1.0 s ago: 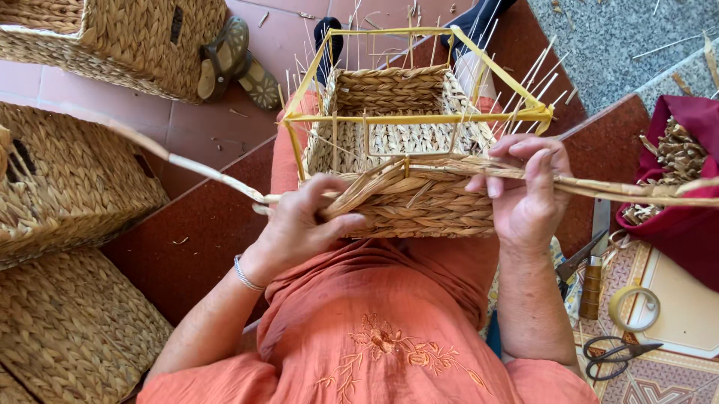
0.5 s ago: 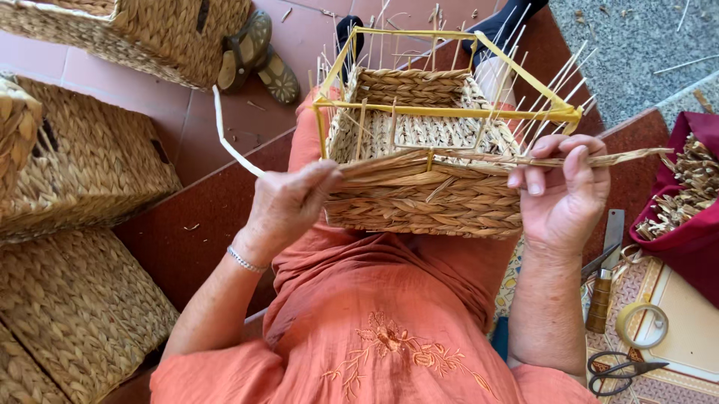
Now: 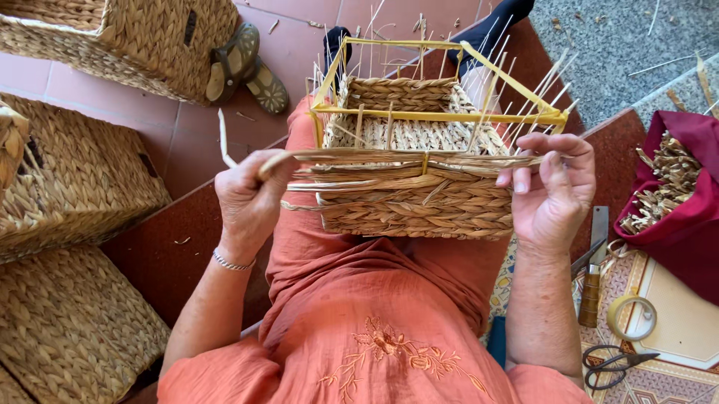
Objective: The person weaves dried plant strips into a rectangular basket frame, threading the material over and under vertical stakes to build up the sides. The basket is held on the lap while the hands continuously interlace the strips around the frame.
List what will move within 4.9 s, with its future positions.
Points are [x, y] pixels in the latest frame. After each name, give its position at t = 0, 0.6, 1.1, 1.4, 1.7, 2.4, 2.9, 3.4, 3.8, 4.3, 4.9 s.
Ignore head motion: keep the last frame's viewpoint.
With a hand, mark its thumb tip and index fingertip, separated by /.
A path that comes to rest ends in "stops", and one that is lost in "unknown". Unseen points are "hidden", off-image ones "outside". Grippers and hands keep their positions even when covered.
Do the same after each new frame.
partly woven basket with yellow frame: [418, 148] [424, 147] [426, 150] [426, 151] [427, 148] [432, 145] [432, 147] [427, 145] [427, 145] [426, 148] [432, 145]
long dried plant weaving strips: [376, 158] [276, 155] [329, 217] [330, 233] [317, 201] [357, 128] [363, 116] [330, 141] [320, 146] [357, 196] [333, 172]
left hand: [286, 165]/[288, 158] [131, 130]/[183, 141] [302, 242]/[302, 224] [308, 236]/[314, 222] [379, 239]/[390, 208] [366, 184]/[360, 168] [380, 156]/[369, 125] [368, 178]/[387, 185] [393, 203]/[389, 166] [360, 198]/[355, 193] [355, 210]/[364, 186]
right hand: [553, 157]/[554, 150] [536, 156]/[539, 155] [439, 196]/[432, 169] [430, 187]/[422, 171] [433, 181]/[426, 173] [425, 167]/[429, 159] [431, 170]/[430, 157] [420, 168]/[426, 154] [417, 179]/[413, 155] [428, 169]/[434, 173] [418, 186]/[406, 159]

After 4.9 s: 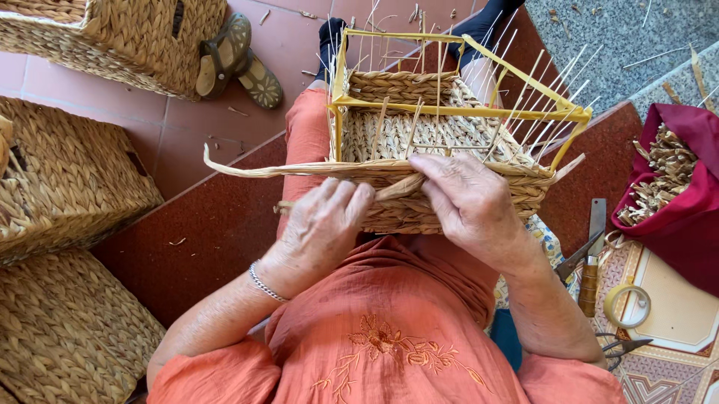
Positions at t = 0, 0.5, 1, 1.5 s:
long dried plant weaving strips: [337, 172] [359, 120] [372, 119] [341, 87]
left hand: [359, 210]/[369, 185] [392, 164]/[400, 133] [384, 174]/[389, 170] [379, 149]/[382, 133]
right hand: [424, 186]/[414, 159] [425, 167]/[429, 159] [415, 163]/[419, 151] [402, 164]/[409, 159]

